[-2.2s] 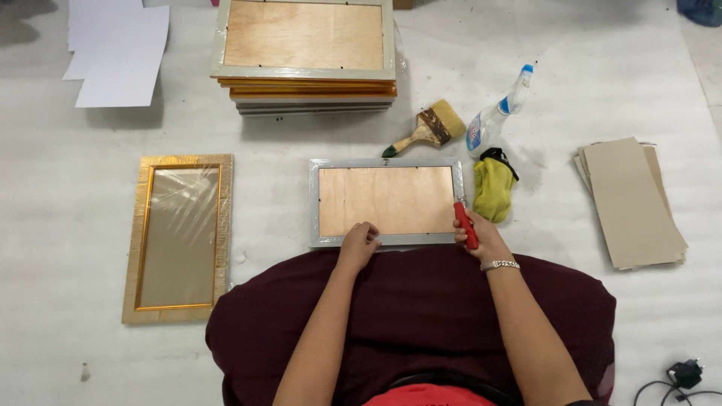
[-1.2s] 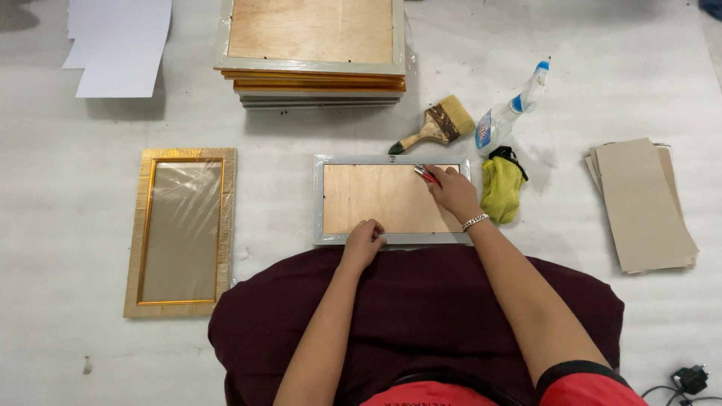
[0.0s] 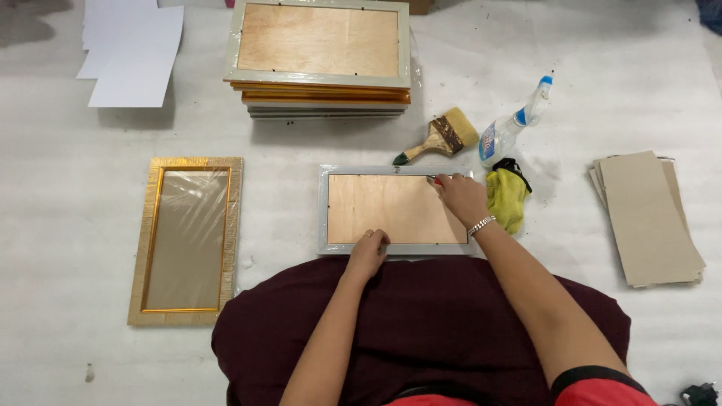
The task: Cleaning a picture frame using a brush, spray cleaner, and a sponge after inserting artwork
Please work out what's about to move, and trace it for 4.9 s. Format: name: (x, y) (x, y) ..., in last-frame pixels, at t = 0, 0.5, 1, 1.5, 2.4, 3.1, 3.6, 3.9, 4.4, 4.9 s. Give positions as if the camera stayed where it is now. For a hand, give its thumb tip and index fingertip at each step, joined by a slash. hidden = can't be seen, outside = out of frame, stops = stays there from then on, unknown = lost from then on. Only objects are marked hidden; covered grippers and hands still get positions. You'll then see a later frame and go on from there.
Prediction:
red utility knife: (442, 183) (459, 172) (388, 186) (376, 191) hidden hidden hidden hidden (373, 208) (384, 231)
left hand: (385, 256)/(386, 243) (384, 257)/(386, 243) (384, 257)/(386, 244) (377, 240)/(378, 234) (342, 220)/(325, 212) (329, 211)/(325, 210) (336, 215)/(327, 213) (331, 212)/(325, 210) (336, 213)/(326, 204) (358, 239)/(359, 233)
right hand: (439, 185)/(441, 177) (442, 174)/(442, 172) (376, 190)/(371, 178) (357, 192)/(359, 185) (319, 220)/(326, 214) (335, 202)/(339, 204) (318, 203)/(327, 207) (305, 226)/(318, 222) (379, 215)/(376, 201) (393, 234)/(387, 226)

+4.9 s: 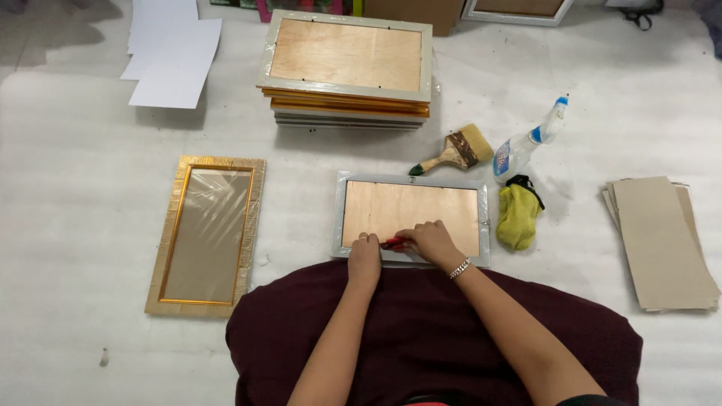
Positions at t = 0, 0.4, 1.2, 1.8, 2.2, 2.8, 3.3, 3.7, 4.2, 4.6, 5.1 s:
red utility knife: (397, 241) (405, 244) (406, 253) (421, 237) (495, 239) (502, 248) (484, 249) (486, 249) (490, 249) stops
left hand: (372, 248)/(373, 242) (378, 255)/(374, 249) (377, 248)/(377, 248) (383, 250)/(379, 244) (395, 260)/(390, 241) (401, 264)/(398, 234) (401, 280)/(397, 234) (420, 262)/(418, 233) (451, 260)/(457, 237) (469, 242)/(479, 233) (475, 240)/(483, 236)
right hand: (406, 245)/(400, 237) (399, 246)/(394, 243) (399, 254)/(393, 248) (421, 245)/(421, 234) (498, 247)/(498, 227) (500, 243)/(506, 243) (482, 261)/(490, 242) (482, 261)/(490, 245) (493, 255)/(489, 244) (486, 245)/(488, 246) (484, 245)/(484, 249)

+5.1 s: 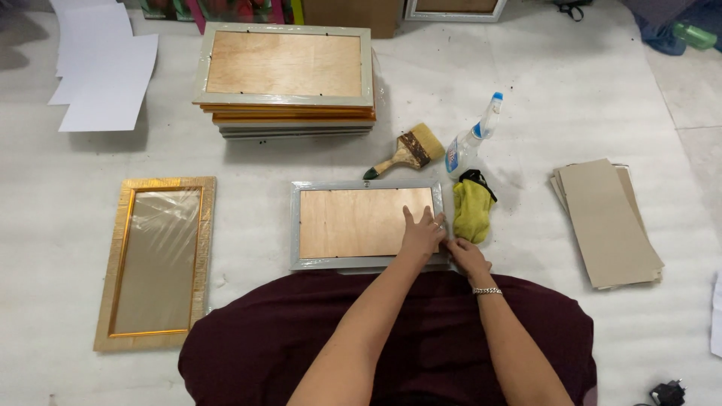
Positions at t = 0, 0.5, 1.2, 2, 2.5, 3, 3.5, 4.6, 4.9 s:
red utility knife: (453, 247) (454, 252) (459, 253) (474, 273) (462, 270) stops
plywood backing board: (367, 223) (367, 223) (364, 231) (361, 230) (363, 226) (367, 224) (392, 211) (257, 223) (250, 220)
left hand: (434, 238)/(442, 233) (432, 235)/(444, 232) (426, 241)/(442, 235) (431, 243)/(439, 233) (354, 266)/(322, 217) (343, 266)/(300, 223) (330, 264)/(305, 223) (221, 281)/(225, 277) (207, 273)/(204, 282)
right hand: (444, 242)/(446, 245) (445, 243)/(448, 248) (450, 247)/(462, 254) (430, 237)/(425, 240) (424, 240)/(423, 242) (430, 230)/(426, 234) (465, 221)/(457, 220) (441, 225)/(424, 230) (440, 224)/(425, 229)

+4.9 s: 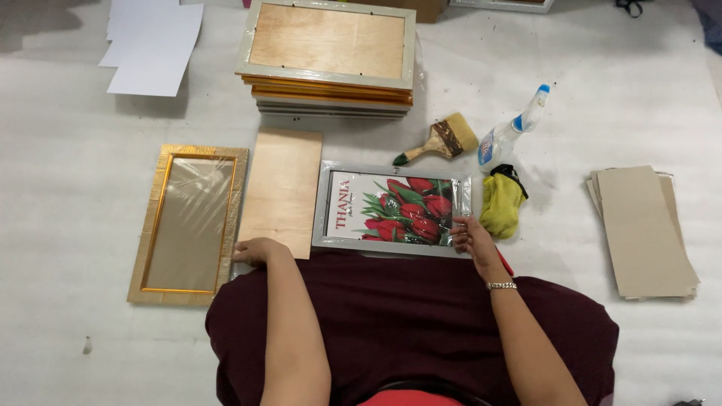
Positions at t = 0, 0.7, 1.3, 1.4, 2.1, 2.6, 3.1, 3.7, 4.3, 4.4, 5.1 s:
red tulip print sheet: (390, 209) (390, 209) (390, 209) (390, 209) (390, 209) (390, 209) (390, 209) (397, 208) (403, 207) (399, 205) (373, 200)
clear plastic film: (417, 210) (414, 211) (415, 217) (432, 213) (511, 218) (522, 228) stops
left hand: (237, 240)/(232, 248) (343, 214)/(332, 195) (419, 237)/(418, 232) (424, 236)/(421, 222) (336, 222)/(316, 204) (344, 225)/(322, 201) (347, 232)/(332, 206) (352, 231)/(329, 206) (340, 215)/(337, 206) (335, 211)/(331, 202) (295, 209)/(292, 200)
right hand: (471, 214)/(454, 217) (416, 242)/(413, 223) (416, 248)/(409, 221) (438, 233)/(434, 218) (516, 240)/(533, 239) (471, 227)/(469, 212) (443, 237)/(447, 222) (437, 240)/(455, 220) (446, 232)/(455, 219) (448, 228)/(458, 219) (442, 225)/(442, 221)

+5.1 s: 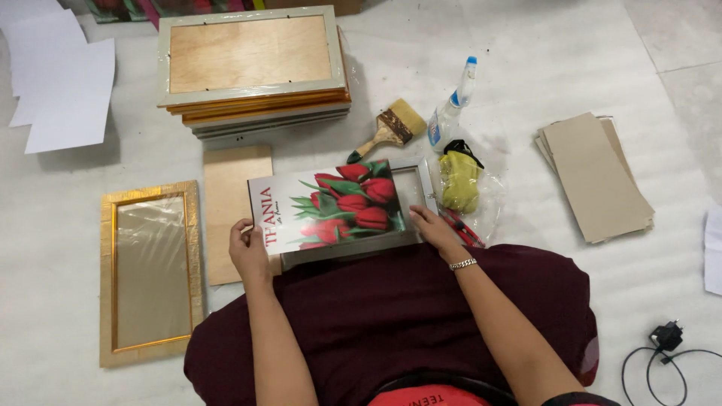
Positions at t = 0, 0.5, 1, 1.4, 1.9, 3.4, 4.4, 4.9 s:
red tulip print sheet: (327, 208) (405, 208) (626, 151) (573, 174) stops
wide wooden paintbrush: (390, 129) (390, 129) (390, 129) (390, 129) (390, 129) (394, 112) (416, 209) (401, 154)
left hand: (257, 230)/(251, 222) (325, 213)/(320, 207) (314, 224)/(312, 215) (306, 228)/(304, 220) (304, 238)/(285, 226) stops
right hand: (408, 214)/(409, 209) (466, 208)/(465, 199) (639, 202)/(646, 190) (604, 219)/(595, 211) (441, 221)/(439, 209) (393, 125)/(393, 105) (412, 213)/(420, 210) (394, 162)/(395, 148)

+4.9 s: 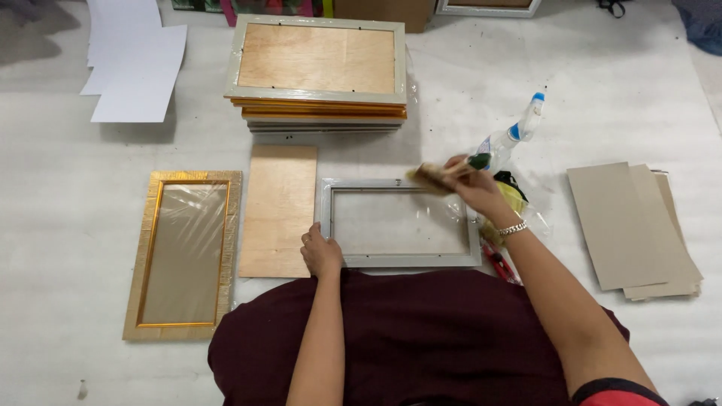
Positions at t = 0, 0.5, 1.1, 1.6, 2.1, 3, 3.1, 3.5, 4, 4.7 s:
wide wooden paintbrush: (442, 175) (424, 166) (379, 183) (371, 165) (352, 193) (360, 238) (364, 235) (373, 233) (455, 242) (456, 199)
left hand: (330, 242)/(319, 226) (331, 241)/(319, 226) (323, 224)/(322, 226) (313, 220)/(318, 226) (302, 220)/(322, 224) (298, 222)/(324, 222) (297, 224)/(321, 223) stops
right hand: (435, 182)/(438, 169) (419, 172)/(420, 160) (373, 188)/(377, 181) (382, 176)/(368, 162) (345, 195)/(351, 185) (353, 233)/(366, 228) (356, 233)/(369, 224) (365, 240)/(378, 230) (457, 247)/(465, 241) (454, 203)/(453, 186)

